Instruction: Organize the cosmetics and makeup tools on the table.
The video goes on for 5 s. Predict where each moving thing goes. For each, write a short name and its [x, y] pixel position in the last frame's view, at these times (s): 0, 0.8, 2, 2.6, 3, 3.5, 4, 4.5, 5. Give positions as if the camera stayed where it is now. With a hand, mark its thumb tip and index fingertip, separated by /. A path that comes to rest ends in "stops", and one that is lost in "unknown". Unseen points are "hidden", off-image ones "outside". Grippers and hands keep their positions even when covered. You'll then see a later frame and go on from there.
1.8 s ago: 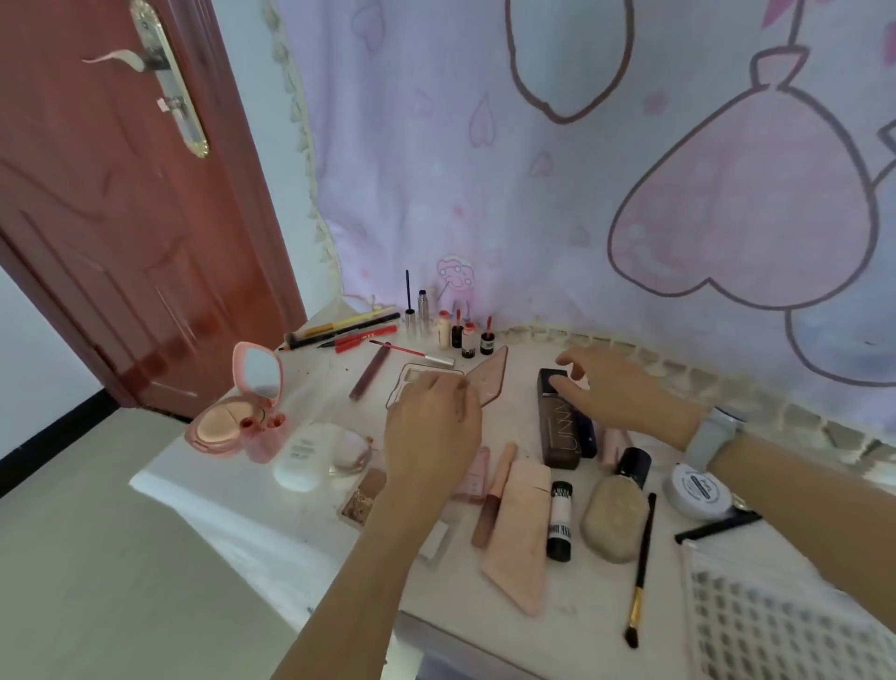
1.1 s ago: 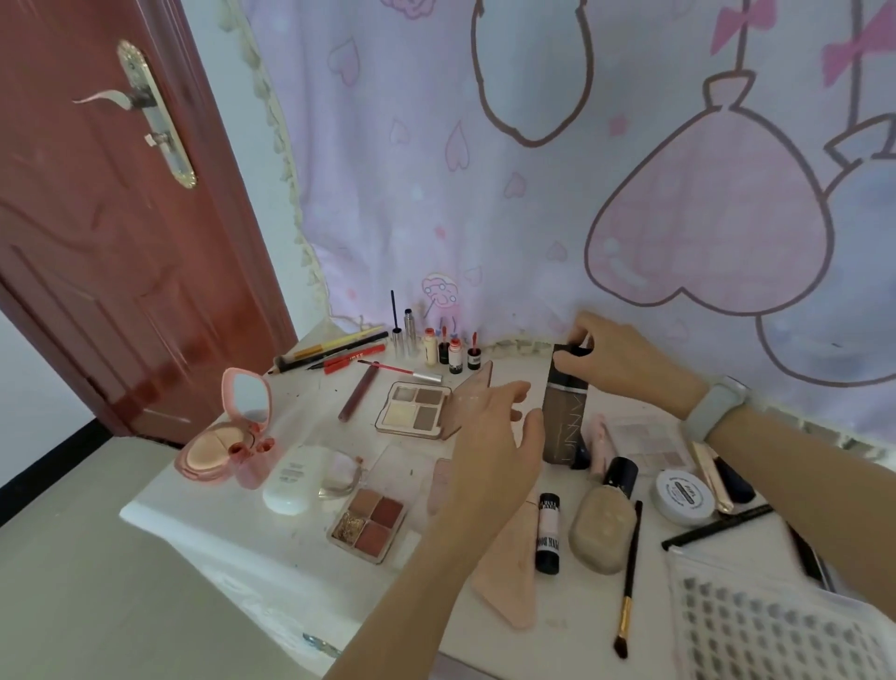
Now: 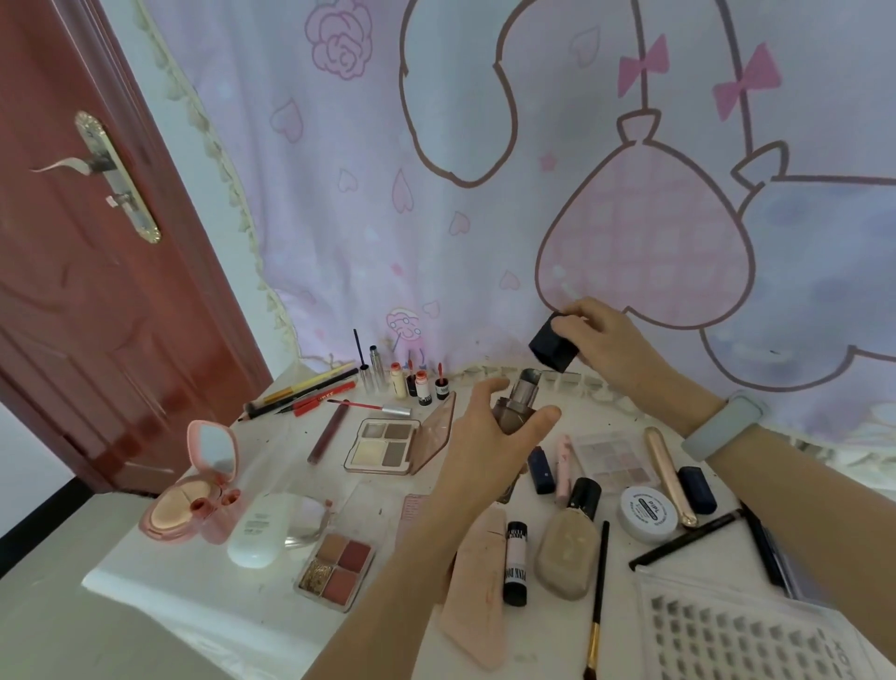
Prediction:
brown square foundation bottle: [512, 418] [490, 371] stops
black square cap: [554, 345] [535, 382] [508, 382] stops
small navy bottle with white tip: [540, 470] [540, 470] [540, 472] [512, 410] stops
small navy cap: [697, 489] [697, 489] [697, 489] [697, 489] [697, 489] [695, 486] [569, 415] [533, 419] [534, 419]
left hand: [553, 405]/[517, 377] [494, 370]/[493, 352] [491, 380]/[484, 359] [525, 449]/[526, 430] [531, 474]/[527, 462] [545, 482]/[535, 454] [543, 485]/[537, 451] [539, 486]/[536, 451] [520, 472]/[530, 452]
right hand: [550, 315]/[546, 319] [531, 388]/[537, 366] [503, 441]/[505, 409] [506, 402]/[510, 388] [577, 388]/[565, 380] [676, 476]/[677, 465] [571, 412]/[562, 397] [536, 417]/[534, 378] [540, 443]/[556, 434]

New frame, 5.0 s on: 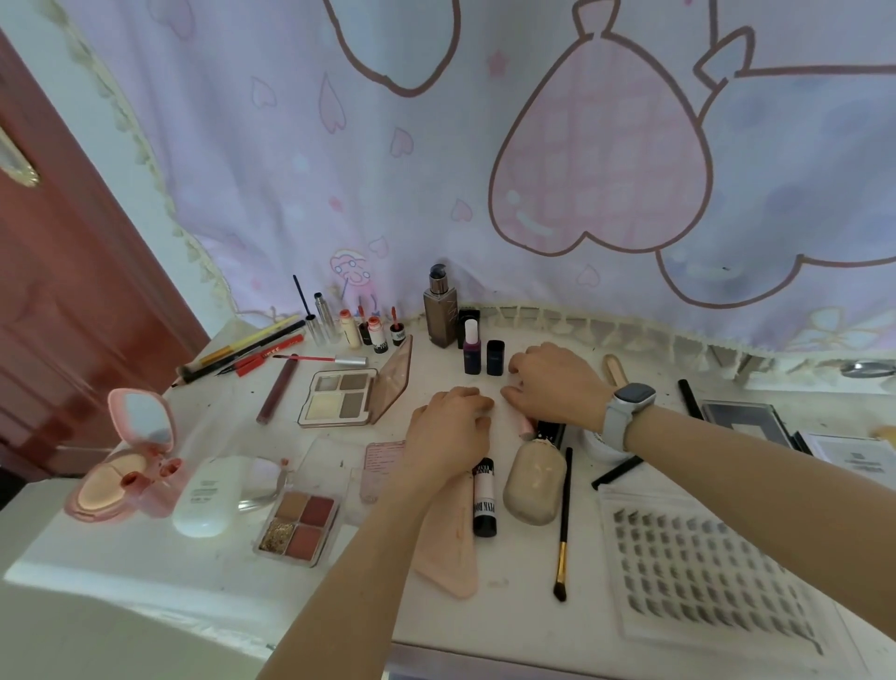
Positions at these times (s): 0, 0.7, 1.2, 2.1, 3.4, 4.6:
slim pink lipstick: [526, 426] [508, 383] [497, 389] [476, 395] [467, 369] [466, 384]
pink lipstick cap: [528, 378] [530, 363] [513, 376] [528, 362] [513, 365] [497, 378]
left hand: [484, 410]/[492, 390] [507, 387]/[510, 366] [506, 384]/[507, 372] [490, 406]/[484, 374] [470, 374]/[466, 357] [344, 460]/[342, 438]
right hand: [502, 380]/[517, 370] [532, 342]/[528, 340] [505, 357]/[510, 376] [538, 346]/[533, 353] [503, 357]/[506, 362] [425, 493]/[427, 426]

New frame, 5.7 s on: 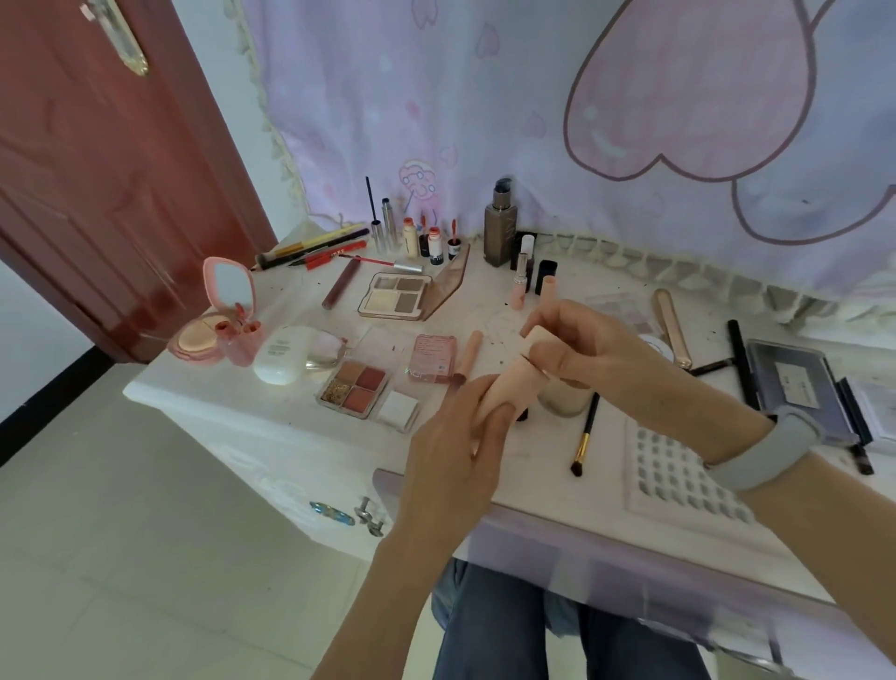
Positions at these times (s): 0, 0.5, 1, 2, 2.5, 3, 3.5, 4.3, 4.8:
peach squeeze tube: [504, 395] [476, 440] [472, 427] stops
peach tube cap: [540, 346] [535, 366] [517, 398] [511, 435] stops
peach lip gloss tube: [468, 356] [468, 356] [468, 356] [468, 356] [477, 351] [478, 358] [518, 360] [535, 366] [675, 260]
rose-brown lip gloss applicator cap: [454, 388] [454, 388] [454, 388] [454, 388] [456, 379] [431, 356] [471, 381] [490, 381] [443, 317]
left hand: [511, 398]/[502, 377] [481, 419]/[477, 406] [486, 453]/[461, 396] [481, 457]/[462, 422] [478, 453]/[460, 421] [416, 358]/[418, 320] [441, 361]/[454, 414] [476, 363]/[484, 364] [439, 332]/[452, 316]
right hand: [523, 349]/[520, 339] [538, 361]/[519, 335] [511, 397]/[503, 373] [487, 337]/[467, 326] [495, 329]/[484, 329] [503, 357]/[487, 352] [551, 316]/[534, 338] [560, 354]/[527, 340] [659, 278]/[650, 269]

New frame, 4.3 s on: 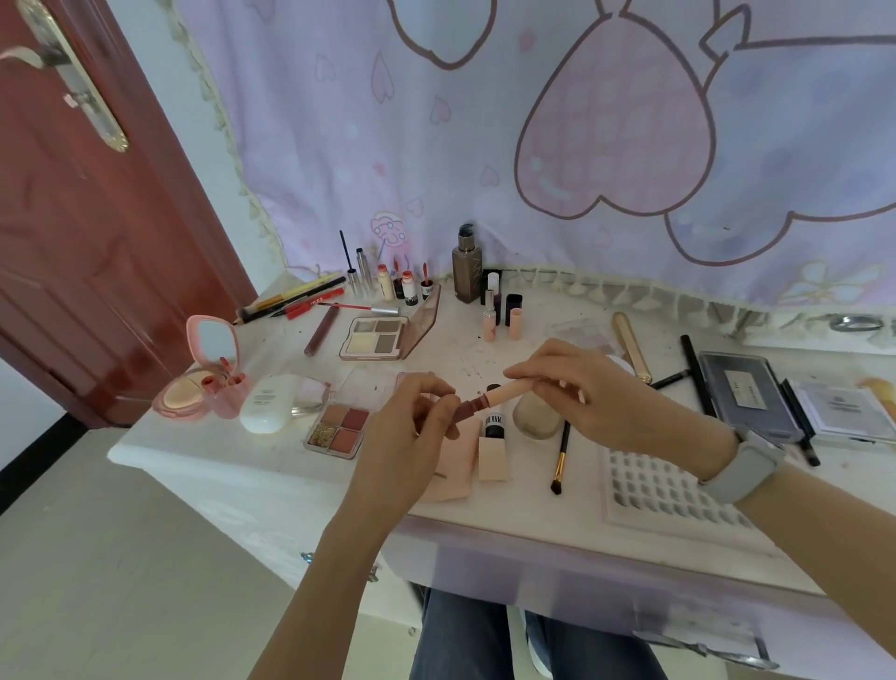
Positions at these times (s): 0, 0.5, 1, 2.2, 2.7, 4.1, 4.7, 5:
peach lip gloss tube: [507, 393] [621, 286] [542, 318] [513, 317] stops
rose-brown lip gloss applicator cap: [466, 409] [419, 355] [496, 313] [490, 330] stops
pink blush compact with clear lid: [407, 381] [407, 381] [407, 381] [407, 381] [425, 381] [426, 389] [416, 396] [428, 383]
left hand: [453, 394]/[459, 394] [417, 369]/[427, 353] [503, 324]/[502, 312] [399, 361]/[390, 340] [379, 397]/[376, 380] [412, 365]/[440, 373] [401, 373]/[425, 380] [407, 359]/[407, 361]
right hand: [528, 379]/[498, 369] [610, 304]/[601, 296] [538, 328]/[534, 333] [455, 363]/[422, 351] [420, 391]/[430, 367] [436, 407]/[415, 367] [441, 345]/[423, 345] [465, 328]/[458, 334]

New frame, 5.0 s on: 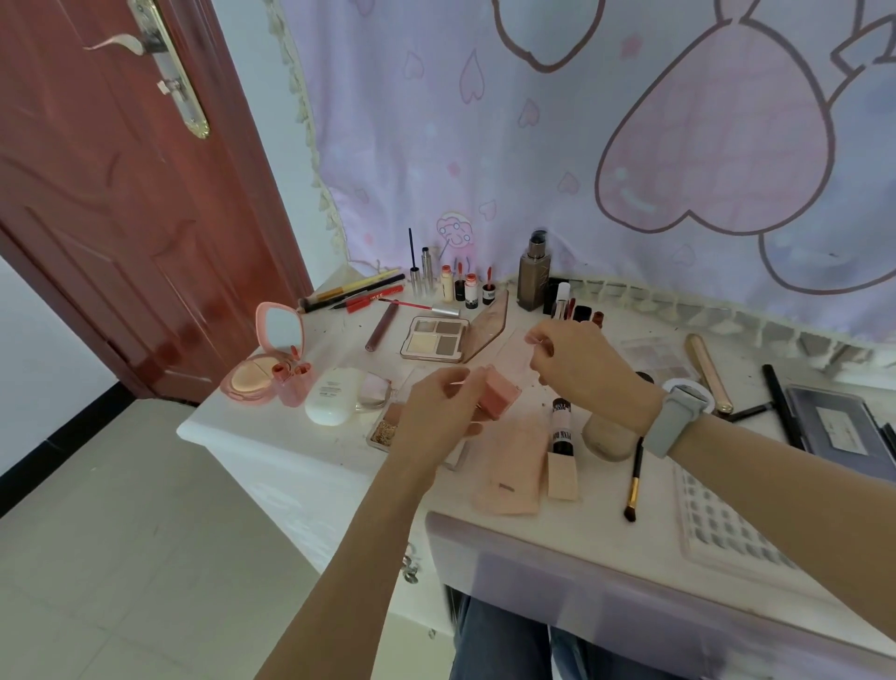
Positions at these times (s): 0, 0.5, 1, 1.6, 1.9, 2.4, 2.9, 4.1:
black and white lip tint tube: [561, 437] [561, 437] [561, 437] [561, 437] [561, 437] [561, 437] [560, 440] [586, 413]
black and white lip tint applicator cap: [561, 407] [561, 407] [561, 407] [561, 407] [561, 407] hidden hidden [607, 399]
left hand: [481, 365]/[477, 366] [496, 405]/[498, 380] [507, 418]/[507, 411] [515, 403]/[517, 411] [508, 400]/[511, 388] [528, 450]/[529, 447] [526, 456]/[527, 445] [605, 418]/[585, 393]
right hand: [539, 339]/[528, 344] [539, 344]/[524, 332] [561, 368]/[530, 340] [559, 363]/[530, 328] [564, 358]/[540, 344] [580, 428]/[542, 397] [569, 417]/[548, 399] [594, 366]/[599, 384]

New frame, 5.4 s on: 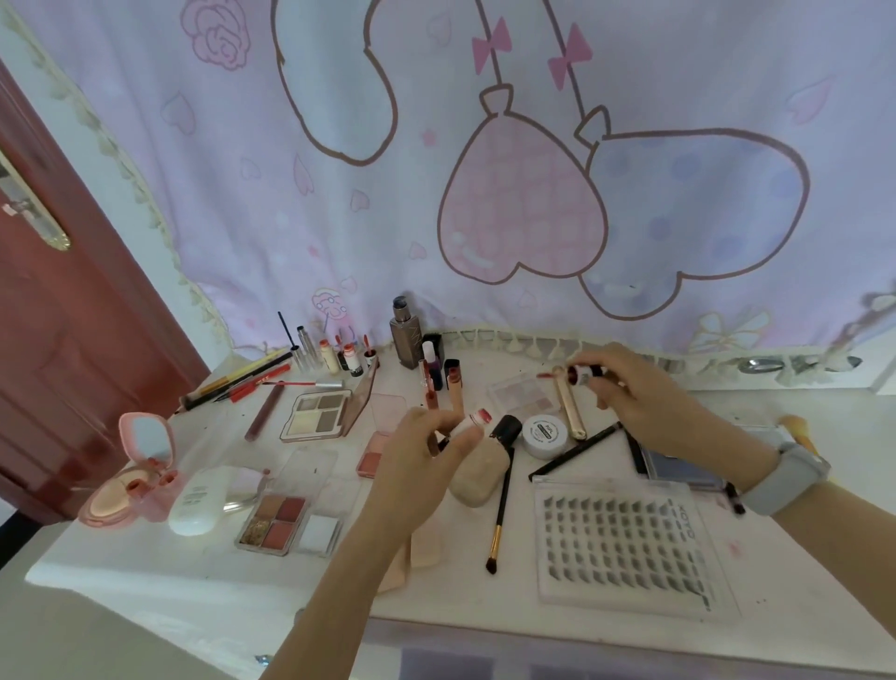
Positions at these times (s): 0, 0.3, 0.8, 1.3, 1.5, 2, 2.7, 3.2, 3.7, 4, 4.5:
black and white lip tint tube: [466, 430] [499, 358] [503, 344] [500, 353] [501, 349] [495, 356] stops
black and white lip tint applicator cap: [581, 373] [576, 340] [536, 338] [527, 346] [524, 349] [524, 349] [524, 349] hidden hidden hidden hidden
rounded beige foundation bottle: [479, 472] [479, 472] hidden hidden hidden [487, 459] [482, 442] [491, 466] [481, 459] [479, 456] [471, 455]
round glossy black cap: [505, 430] [505, 430] [505, 430] [505, 430] [505, 430] [505, 430] [497, 409] [506, 431] [498, 420] [498, 417] [497, 406]
left hand: [478, 422]/[477, 426] [512, 357]/[509, 354] [502, 339]/[506, 340] [499, 347]/[496, 354] [510, 348]/[488, 336] [492, 443]/[467, 416] [501, 451]/[469, 402] [513, 480]/[481, 423] [505, 475]/[472, 419] [502, 474]/[470, 419] [493, 474]/[461, 421]
right hand: [587, 374]/[561, 364] [574, 346]/[567, 338] [531, 344]/[531, 342] [521, 353]/[528, 359] [534, 355]/[536, 357] [515, 413]/[491, 392] [479, 371]/[498, 392] [482, 397]/[504, 399] [492, 401]/[484, 395] [495, 403]/[473, 387] [499, 398]/[481, 394]

